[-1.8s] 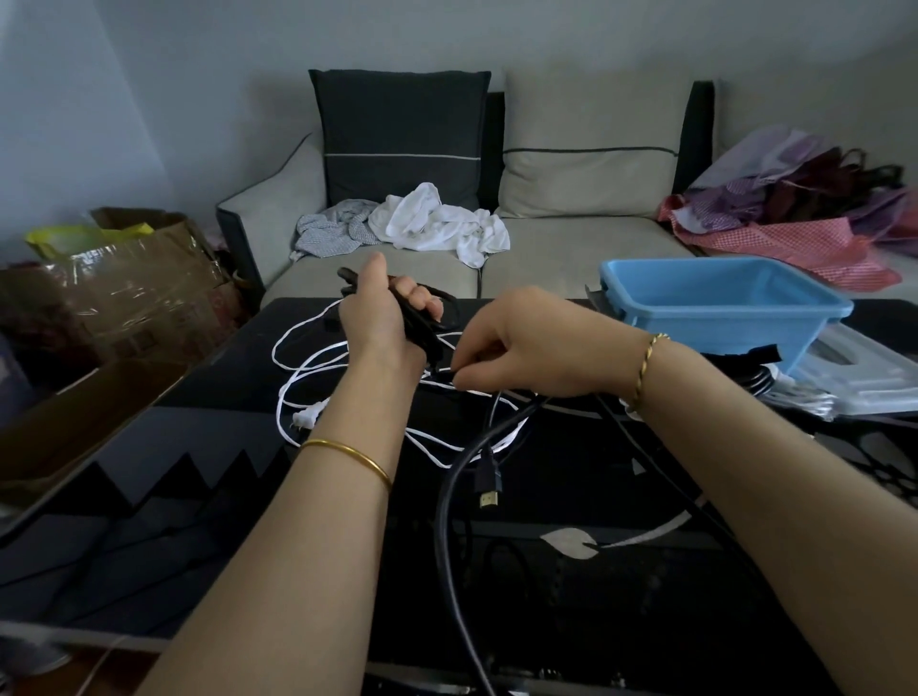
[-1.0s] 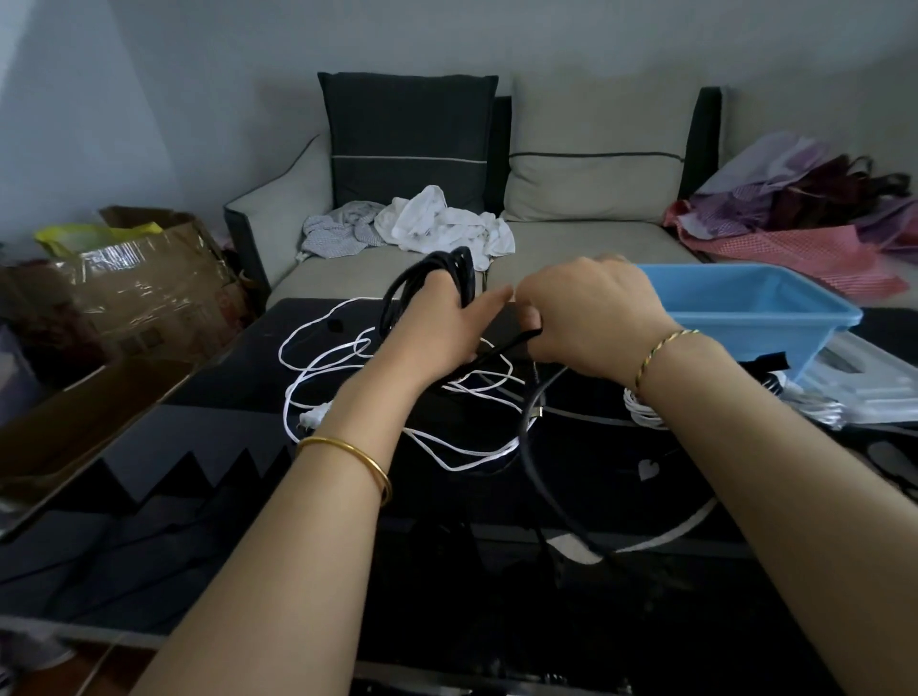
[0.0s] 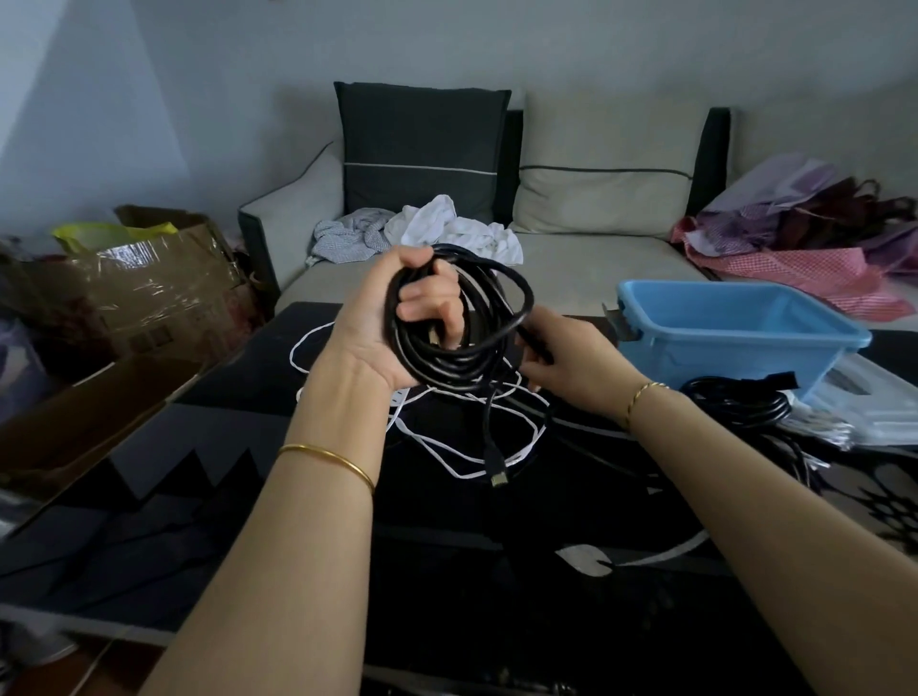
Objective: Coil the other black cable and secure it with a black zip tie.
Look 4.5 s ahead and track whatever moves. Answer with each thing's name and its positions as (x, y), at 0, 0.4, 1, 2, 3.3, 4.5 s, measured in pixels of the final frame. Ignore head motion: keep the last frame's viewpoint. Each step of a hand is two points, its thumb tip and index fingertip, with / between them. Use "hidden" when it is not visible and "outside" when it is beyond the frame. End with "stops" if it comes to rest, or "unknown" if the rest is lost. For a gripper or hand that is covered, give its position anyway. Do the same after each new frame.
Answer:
black HDMI cable: (462, 323) (412, 292) (436, 287) (448, 305) (505, 326) (540, 368)
left hand: (442, 255)/(445, 265) (369, 229)/(355, 258) (394, 218)/(387, 244) (417, 241)/(407, 259) (510, 302)/(531, 327) (555, 359)/(549, 337)
right hand: (524, 361)/(521, 344) (554, 403)/(554, 385) (532, 394)/(558, 417) (500, 391)/(531, 406) (547, 251)/(565, 276) (585, 268)/(594, 305)

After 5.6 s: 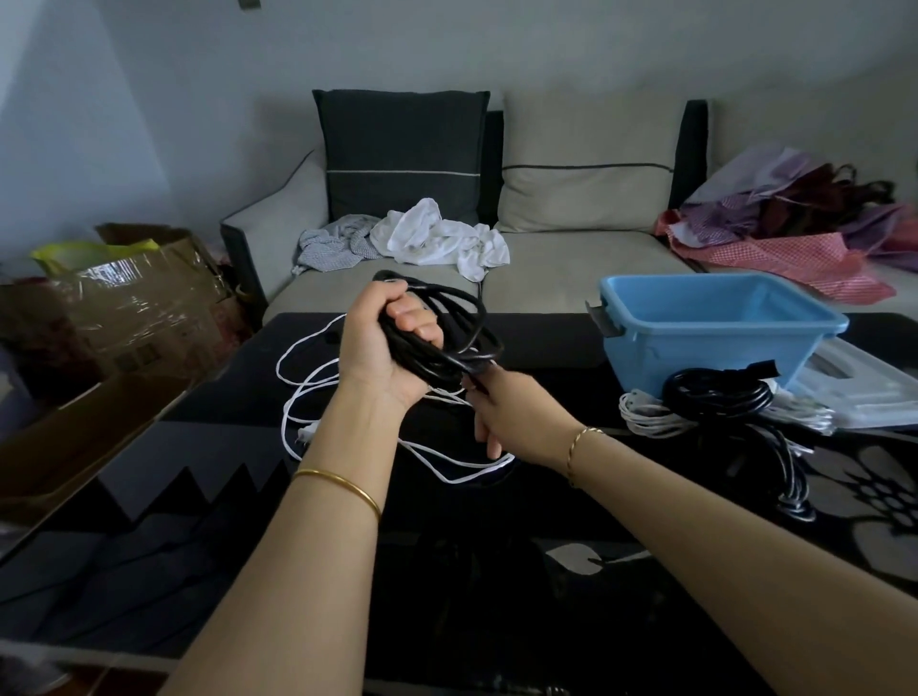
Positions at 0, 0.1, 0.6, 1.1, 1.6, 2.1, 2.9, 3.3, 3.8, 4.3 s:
black HDMI cable: (442, 333) (430, 340) (407, 346) (469, 379) (520, 416) (553, 413) (650, 383) (694, 409) (815, 445) (832, 443)
left hand: (410, 280)/(391, 305) (394, 286)/(374, 310) (383, 279)/(380, 299) (469, 253)/(501, 332) (494, 276)/(508, 345) (552, 285)/(574, 358) (648, 345)/(658, 315) (691, 329)/(716, 376) (812, 372)/(823, 401) (824, 370)/(822, 390)
right hand: (469, 384)/(466, 397) (468, 414)/(466, 410) (446, 400)/(437, 393) (471, 371)/(483, 333) (487, 338)/(511, 319) (537, 329)/(554, 351) (672, 336)/(673, 294) (735, 355)/(728, 322) (851, 400)/(844, 356) outside

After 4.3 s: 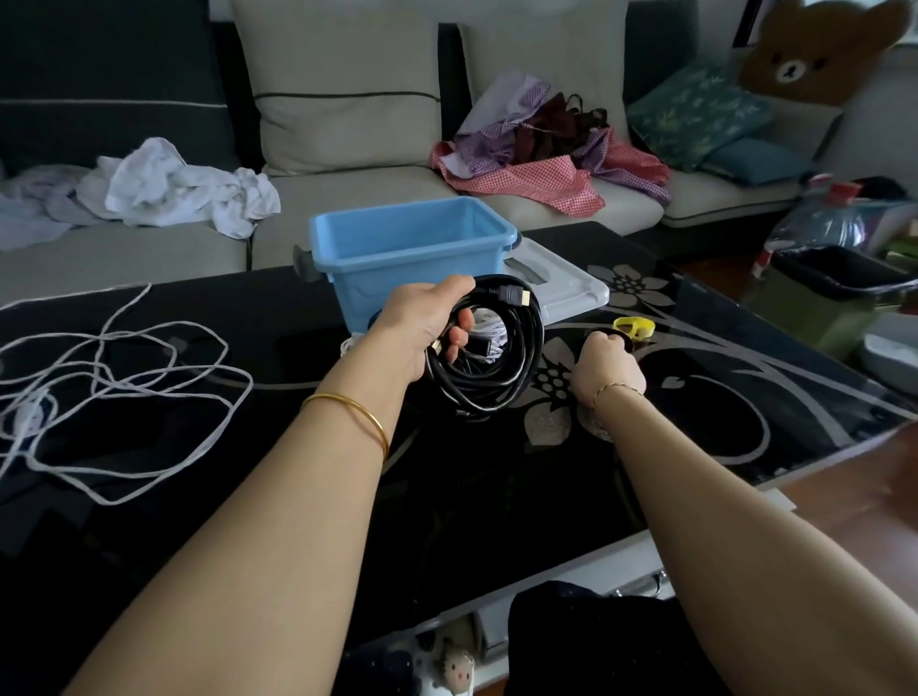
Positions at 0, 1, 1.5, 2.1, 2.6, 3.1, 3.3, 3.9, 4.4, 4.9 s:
black HDMI cable: (485, 349) (233, 340) (188, 371) (196, 386) (203, 377) (218, 377) (220, 376) (219, 369) (198, 357) (203, 369)
black zip tie: (620, 340) (242, 356) (203, 331) (181, 317) (169, 272) (186, 290) (199, 287) (172, 304) (176, 304) (186, 296)
left hand: (472, 283)/(470, 303) (194, 275)/(201, 307) (158, 297)/(151, 326) (179, 292)/(174, 337) (175, 290)/(184, 309) (184, 295)/(198, 308) (191, 294)/(205, 304) (172, 284)/(189, 313) (173, 293)/(163, 315) (192, 301)/(190, 321)
right hand: (593, 369)/(596, 351) (249, 361)/(230, 360) (217, 359)/(216, 368) (206, 295)/(232, 343) (228, 332)/(231, 339) (193, 271)/(188, 265) (210, 275)/(197, 258) (179, 294)/(165, 290) (193, 330)/(191, 320) (169, 304)/(180, 302)

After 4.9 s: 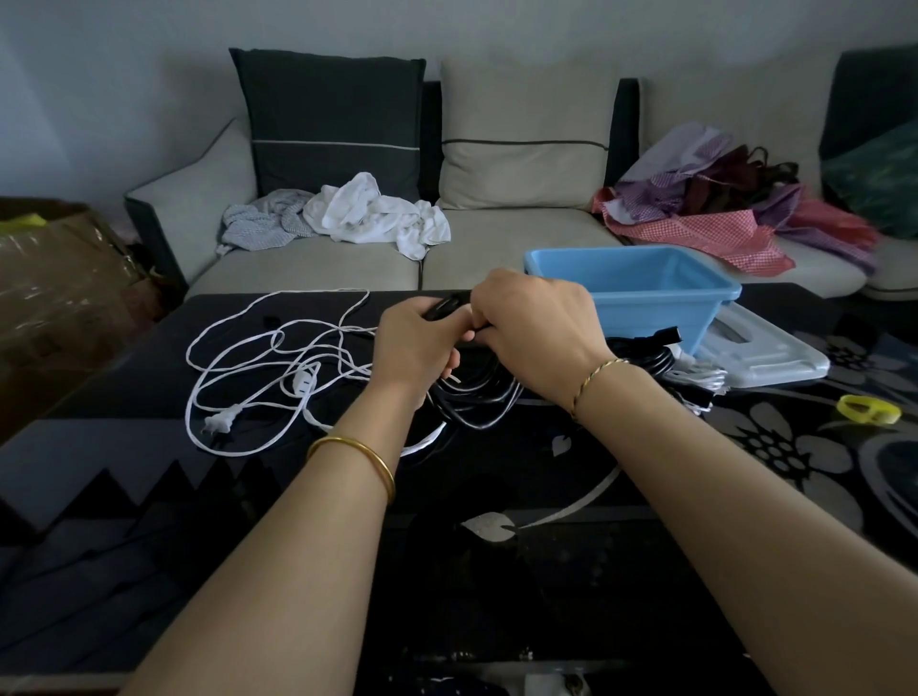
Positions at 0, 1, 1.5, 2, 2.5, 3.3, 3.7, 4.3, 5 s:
black HDMI cable: (476, 370) (506, 369) (522, 375) (525, 379) (519, 381) (521, 382) (524, 383) (506, 376) (522, 393)
black zip tie: (481, 309) (509, 298) (520, 294) (519, 294) (514, 295) (513, 317) (513, 316) (507, 313) (524, 325)
left hand: (473, 313)/(469, 329) (491, 305)/(495, 306) (501, 313)/(502, 306) (499, 317)/(506, 310) (510, 325)/(505, 315) (520, 338)/(501, 304) (519, 334)/(502, 305) (497, 325)/(496, 324) (504, 310)/(511, 340)
right hand: (472, 314)/(478, 314) (496, 272)/(502, 270) (508, 267)/(511, 265) (499, 270)/(502, 265) (495, 276)/(499, 267) (500, 294)/(512, 310) (498, 290)/(512, 308) (500, 333)/(483, 292) (508, 333)/(503, 316)

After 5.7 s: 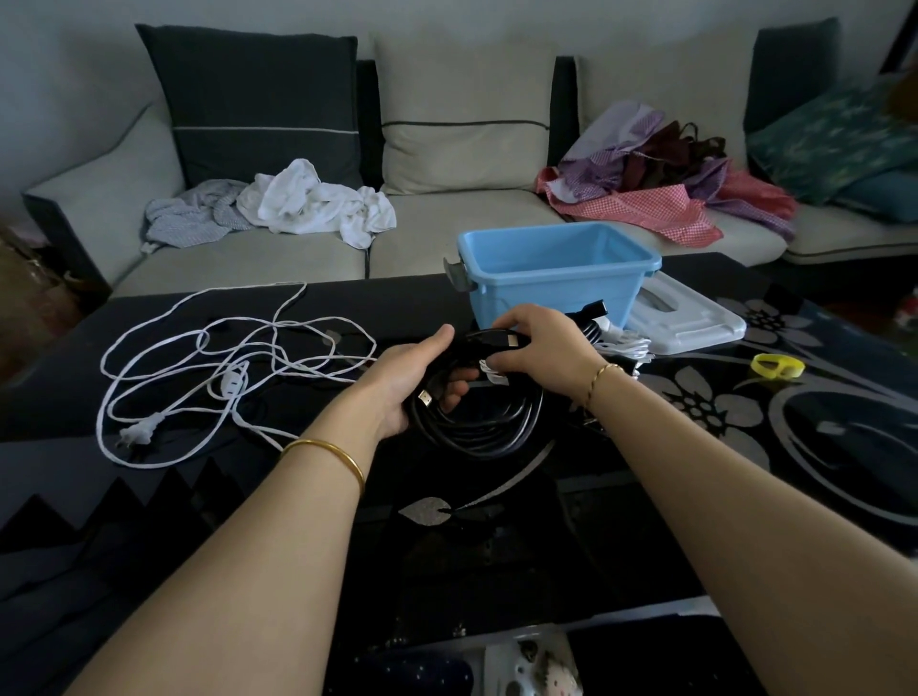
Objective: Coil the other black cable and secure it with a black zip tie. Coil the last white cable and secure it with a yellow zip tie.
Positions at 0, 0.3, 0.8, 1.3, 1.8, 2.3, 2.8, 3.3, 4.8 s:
black HDMI cable: (478, 395) (472, 391) (483, 373) (490, 350) stops
white power cable: (232, 376) (232, 376) (247, 374) (226, 383) (257, 389) (238, 390) (260, 390) (289, 380) (305, 379)
left hand: (455, 327)/(473, 359) (443, 328)/(461, 354) (381, 421)/(360, 409) (359, 401)/(362, 404) (208, 456)/(208, 445) (203, 374)/(211, 362) (227, 353)/(188, 317) (259, 219)/(292, 256) (302, 248)/(361, 265)
right hand: (487, 361)/(488, 333) (484, 352)/(487, 330) (514, 344)/(507, 316) (342, 355)/(343, 369) (387, 348)/(391, 313) (241, 311)/(229, 348) (223, 306)/(227, 324) (376, 243)/(378, 260) (345, 249)/(335, 271)

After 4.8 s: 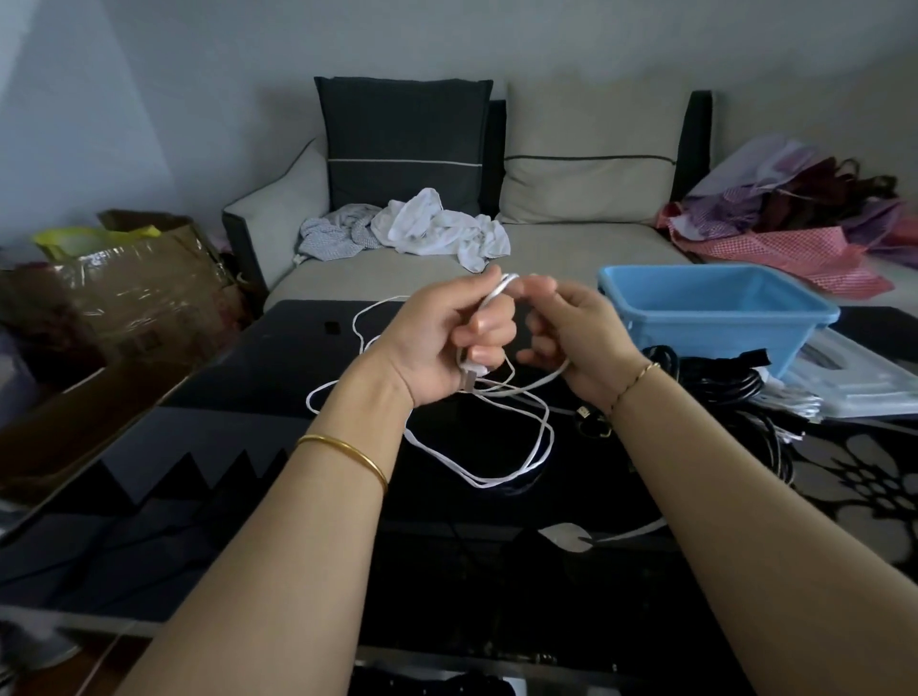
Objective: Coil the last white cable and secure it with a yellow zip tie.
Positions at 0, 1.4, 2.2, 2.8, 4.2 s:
white power cable: (473, 390) (454, 377) (458, 390) (405, 388) (424, 385)
left hand: (506, 276)/(556, 296) (432, 245)/(464, 239) (466, 300)/(501, 326) (360, 265)/(376, 261) (397, 284)/(414, 290)
right hand: (527, 278)/(516, 297) (463, 353)/(445, 371) (479, 291)/(479, 293) (414, 432)/(419, 450) (428, 410)/(425, 424)

